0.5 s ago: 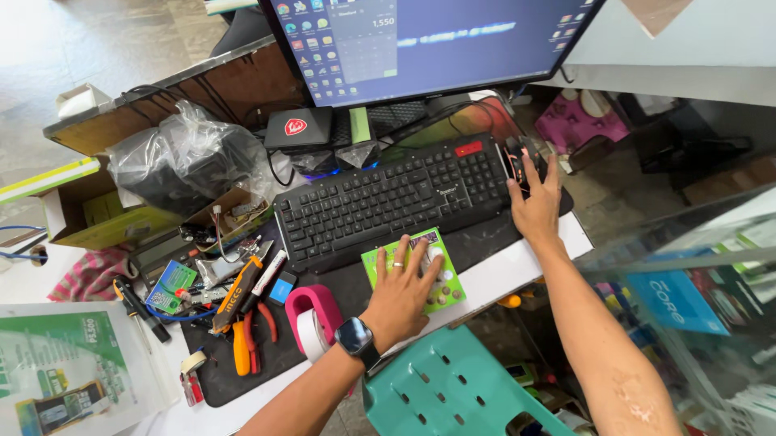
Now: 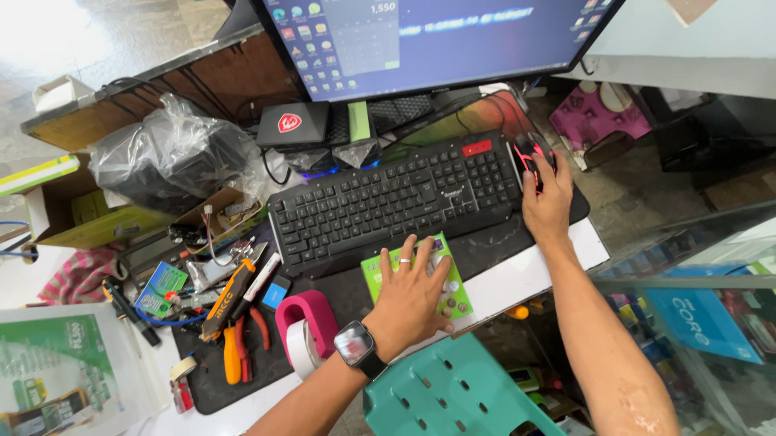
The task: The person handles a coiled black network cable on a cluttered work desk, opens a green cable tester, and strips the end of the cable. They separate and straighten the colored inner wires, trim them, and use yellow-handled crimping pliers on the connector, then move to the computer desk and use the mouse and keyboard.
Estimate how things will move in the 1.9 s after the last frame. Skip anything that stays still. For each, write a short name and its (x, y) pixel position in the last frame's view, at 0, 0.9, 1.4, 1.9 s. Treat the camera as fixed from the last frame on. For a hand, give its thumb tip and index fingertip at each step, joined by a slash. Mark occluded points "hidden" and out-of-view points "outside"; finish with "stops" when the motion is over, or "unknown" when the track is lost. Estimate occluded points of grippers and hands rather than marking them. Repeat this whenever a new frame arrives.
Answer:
left hand: (446, 332)/(447, 259) (443, 314)/(448, 240) stops

